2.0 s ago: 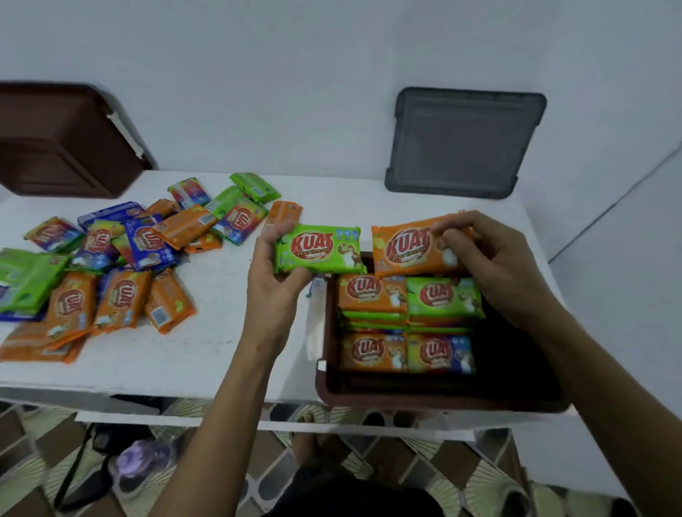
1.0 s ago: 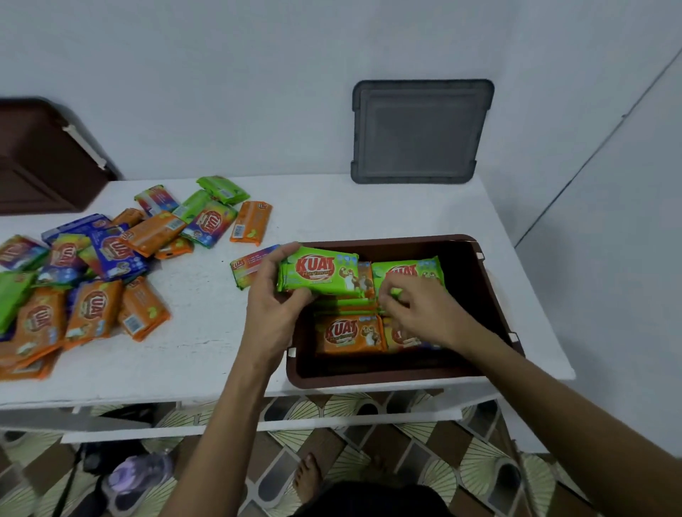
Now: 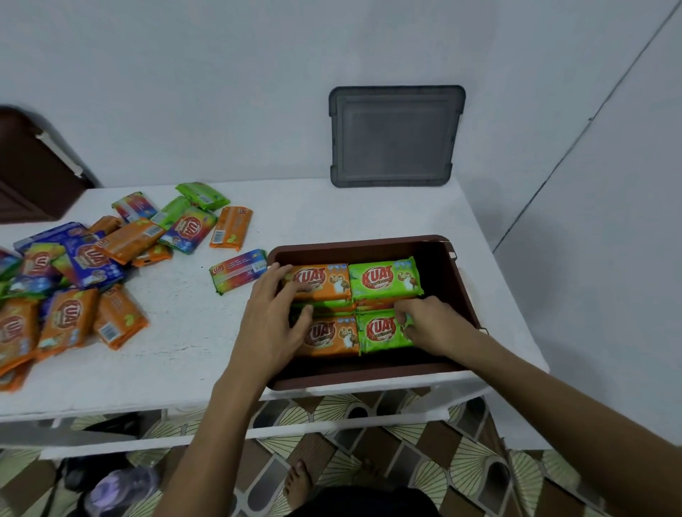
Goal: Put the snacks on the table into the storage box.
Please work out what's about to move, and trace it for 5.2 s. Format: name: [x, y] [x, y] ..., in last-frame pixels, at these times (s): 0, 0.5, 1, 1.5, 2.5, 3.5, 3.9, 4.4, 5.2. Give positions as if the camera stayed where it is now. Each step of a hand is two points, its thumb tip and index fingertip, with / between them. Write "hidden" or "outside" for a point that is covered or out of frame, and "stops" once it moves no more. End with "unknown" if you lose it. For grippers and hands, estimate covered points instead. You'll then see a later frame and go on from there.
orange snack packet: [231, 227] [231, 227] [224, 223] [250, 248] [327, 326] [328, 339] stops
orange snack packet: [131, 240] [131, 240] [125, 230] [123, 234] [279, 264] [383, 303] [389, 323] [394, 329] [394, 329]
blue snack packet: [93, 259] [93, 259] [93, 259] [93, 259] [93, 259] [93, 259] [93, 259] [93, 259] [106, 255]
left hand: [309, 307]/[307, 291] [238, 286]/[240, 272] [138, 252]/[129, 233] [101, 229]/[112, 218] [260, 279]/[252, 250] [307, 293]/[306, 268] [299, 297]/[301, 279] [240, 286]/[245, 268] [110, 253]/[98, 230]
right hand: [410, 326]/[406, 325] [292, 247]/[289, 241] [211, 246]/[205, 228] [224, 212]/[209, 202] [351, 332]/[331, 314] [406, 303]/[396, 291] [408, 325]/[399, 316] [306, 252]/[315, 253] [204, 240]/[171, 238]

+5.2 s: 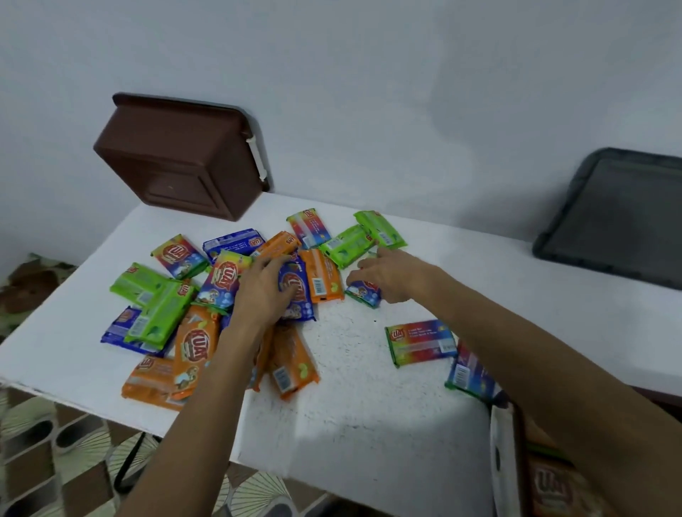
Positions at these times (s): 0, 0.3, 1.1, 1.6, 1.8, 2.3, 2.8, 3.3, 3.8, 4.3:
rainbow snack packet: [367, 286] [374, 280] [636, 437] [600, 513] [563, 489] [567, 496] stops
blue snack packet: [293, 288] [295, 292] [533, 389] [591, 441] [599, 447] outside outside outside stops
orange snack packet: [321, 275] [321, 275] [321, 275] [321, 275] [321, 275] [321, 275] [321, 275] [321, 275] [321, 275] [308, 259]
left hand: [294, 284]/[287, 255] [294, 279]/[294, 251] [477, 373]/[479, 342] [515, 414]/[514, 379] [519, 415]/[515, 379] outside/[661, 451] [565, 460]/[568, 431] [540, 452]/[532, 417] [336, 289]/[325, 273] [342, 275]/[310, 247]
right hand: [384, 291]/[349, 278] [374, 281]/[362, 261] outside outside outside/[590, 490] outside outside [663, 446]/[657, 429] [412, 261]/[403, 237] [391, 250]/[369, 234]

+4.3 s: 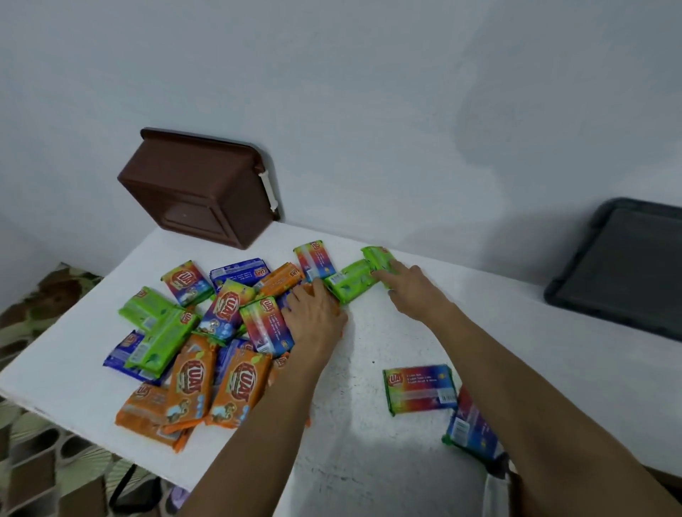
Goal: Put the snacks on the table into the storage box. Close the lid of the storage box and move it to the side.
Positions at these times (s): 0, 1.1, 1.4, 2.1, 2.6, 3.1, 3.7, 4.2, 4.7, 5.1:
green snack packet: [380, 261] outside outside outside outside outside outside outside outside hidden
orange snack packet: [310, 293] [522, 471] [523, 473] outside outside outside outside outside outside hidden
gray plastic lid: [637, 269] [637, 269] [637, 269] [637, 269] [637, 269] [637, 269] [637, 269] [657, 272] [641, 384] [637, 512]
left hand: [343, 311]/[313, 282] outside/[502, 479] outside/[508, 490] outside outside outside [602, 280]/[585, 256] [592, 242]/[593, 254] [575, 370]/[567, 350] [563, 494]/[531, 477]
right hand: [395, 288]/[374, 270] outside outside outside outside outside outside outside outside outside

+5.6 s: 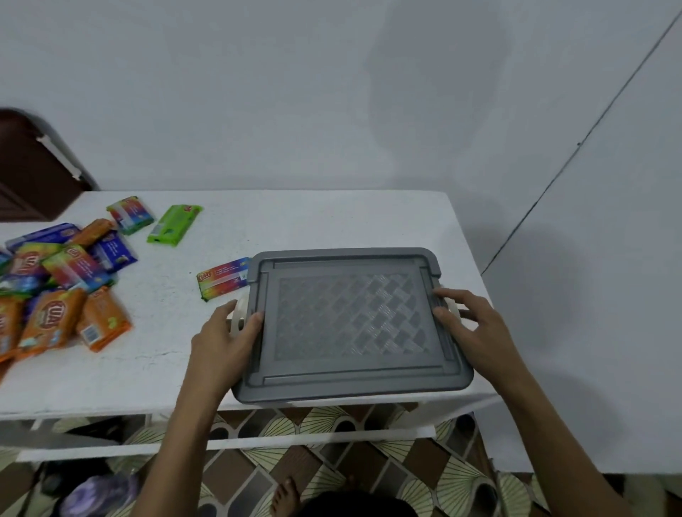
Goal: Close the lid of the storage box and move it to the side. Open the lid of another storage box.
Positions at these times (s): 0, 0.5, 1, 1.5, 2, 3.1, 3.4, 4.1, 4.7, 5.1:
gray plastic lid: [350, 320] [352, 317] [353, 315] [394, 260] [389, 191] [403, 169] stops
brown storage box: [351, 333] [351, 343] [352, 355] [392, 308] [391, 216] [374, 212] stops
brown storage box: [30, 168] [30, 168] [30, 168] [30, 168] [30, 168] [30, 168] [30, 168] outside outside outside
left hand: [260, 312]/[243, 302] [260, 309]/[245, 291] [249, 313]/[254, 289] [319, 238]/[312, 222] [334, 161]/[330, 159] [239, 178]/[221, 181] [73, 170]/[58, 178] outside outside outside
right hand: [437, 308]/[434, 291] [440, 309]/[446, 290] [435, 308]/[438, 281] [466, 244]/[468, 230] [448, 173]/[450, 163] [366, 163]/[382, 168] [209, 146]/[230, 137] outside/[11, 111] outside [55, 91]/[56, 101]

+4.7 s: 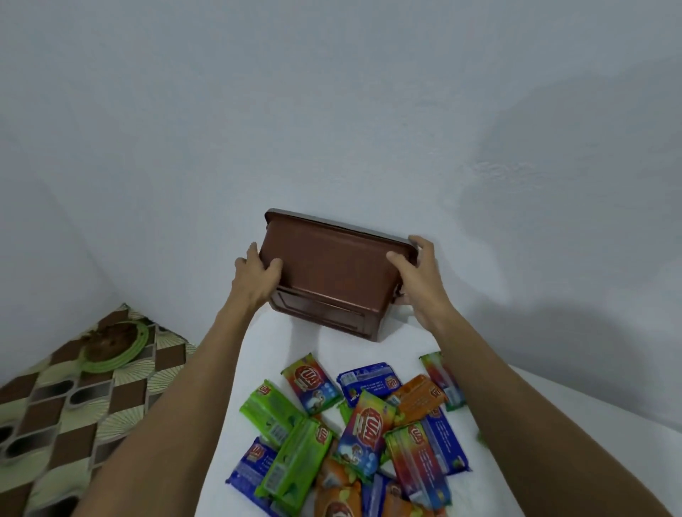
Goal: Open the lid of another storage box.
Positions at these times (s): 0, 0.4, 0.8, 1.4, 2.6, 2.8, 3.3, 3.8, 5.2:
brown storage box: [335, 275] [426, 323] outside outside outside stops
gray plastic lid: hidden [439, 273] [660, 483] outside outside outside outside outside outside
left hand: [274, 261]/[261, 249] [326, 284]/[342, 302] outside/[585, 465] outside outside outside outside outside [646, 467]/[665, 423]
right hand: [389, 252]/[405, 237] [562, 304]/[573, 323] outside unknown

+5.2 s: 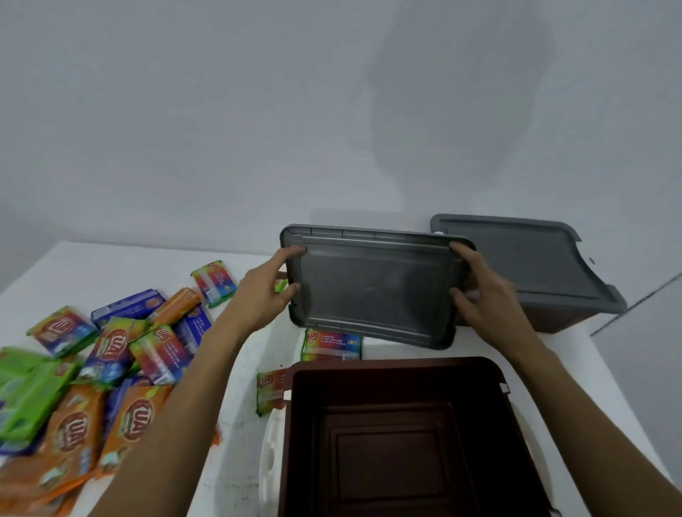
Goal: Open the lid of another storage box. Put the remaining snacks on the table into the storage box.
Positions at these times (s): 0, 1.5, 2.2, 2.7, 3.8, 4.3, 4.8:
gray plastic lid: [375, 286] [460, 298] stops
rainbow snack packet: [274, 390] [279, 380] [282, 339] [273, 308] [299, 369] [303, 375] [392, 406]
rainbow snack packet: [331, 345] [325, 346] [315, 313] [315, 296] [361, 430] [341, 428] [355, 463]
left hand: [299, 285]/[305, 250] [293, 394]/[293, 349] [283, 354]/[282, 320] [265, 310]/[274, 306] [285, 358]/[285, 341] [290, 364]/[288, 340] [380, 408]/[375, 357]
right hand: [452, 289]/[452, 242] [324, 357]/[301, 326] [316, 329]/[301, 305] [312, 296]/[303, 291] [384, 433]/[364, 407] [367, 437]/[354, 408] [417, 399]/[406, 376]

